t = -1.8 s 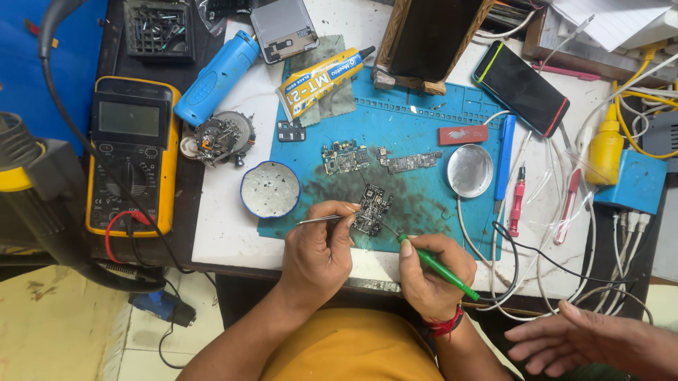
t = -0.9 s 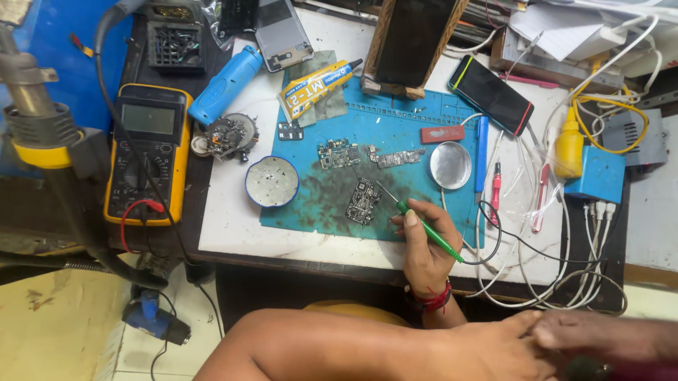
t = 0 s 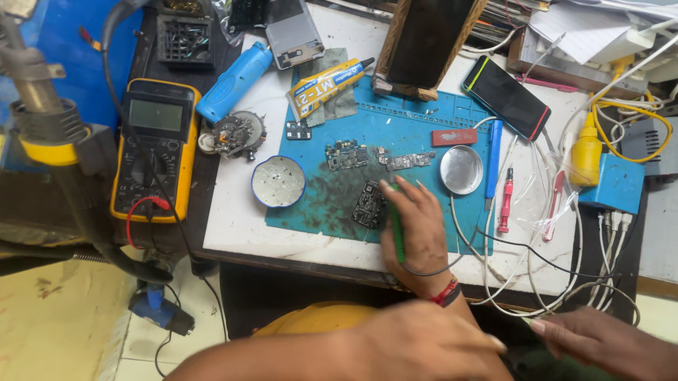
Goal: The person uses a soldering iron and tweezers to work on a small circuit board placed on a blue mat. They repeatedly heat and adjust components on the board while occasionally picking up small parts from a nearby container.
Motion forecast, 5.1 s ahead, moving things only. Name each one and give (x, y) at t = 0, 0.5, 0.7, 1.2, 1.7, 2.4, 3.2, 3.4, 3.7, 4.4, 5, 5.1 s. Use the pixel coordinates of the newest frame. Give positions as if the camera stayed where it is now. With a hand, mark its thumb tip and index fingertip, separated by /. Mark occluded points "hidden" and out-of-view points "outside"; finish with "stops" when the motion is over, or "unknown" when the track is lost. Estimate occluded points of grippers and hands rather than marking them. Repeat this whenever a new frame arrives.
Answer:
green soldering iron: (396, 223) (395, 221) (398, 231) (431, 255) (427, 254) stops
metal tweezers: hidden (289, 265) (294, 252) (313, 209) (319, 206) stops
left hand: (455, 374)/(477, 362) (313, 255)/(304, 229) (320, 246)/(314, 225) (340, 209)/(336, 201) (344, 207)/(339, 200) stops
right hand: (392, 218)/(389, 188) (370, 230)/(384, 199) (371, 232)/(388, 208) (412, 240)/(417, 232) (406, 240)/(412, 235) stops

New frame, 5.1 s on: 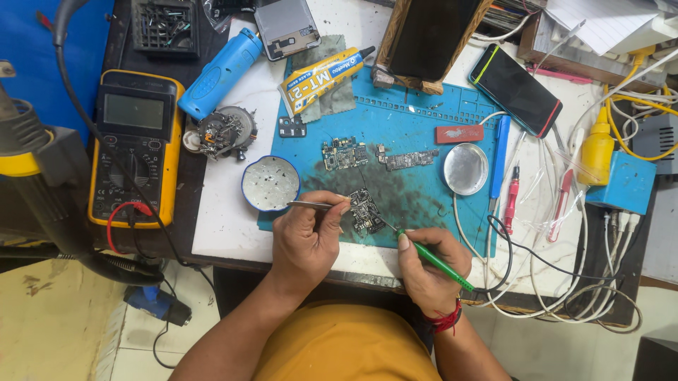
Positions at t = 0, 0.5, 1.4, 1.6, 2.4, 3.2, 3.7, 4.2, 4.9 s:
green soldering iron: (425, 253) (426, 254) (424, 253) (422, 253) (422, 253) (400, 224) (404, 226) (415, 260) (411, 256)
metal tweezers: (317, 205) (317, 205) (317, 205) (317, 207) (317, 206) (303, 246) (300, 214) (306, 214) (309, 215)
left hand: (345, 205)/(339, 201) (346, 205)/(341, 201) (345, 206)/(339, 201) (345, 206)/(340, 202) (345, 206)/(339, 202) (332, 233)/(322, 218) (336, 211)/(331, 205) (339, 211)/(334, 205) (339, 212)/(337, 208)
right hand: (405, 237)/(412, 234) (406, 238)/(413, 234) (403, 238)/(410, 234) (404, 239)/(409, 234) (403, 238)/(408, 232) (366, 241)/(390, 206) (395, 239)/(409, 201) (395, 244)/(403, 240) (392, 241)/(398, 238)

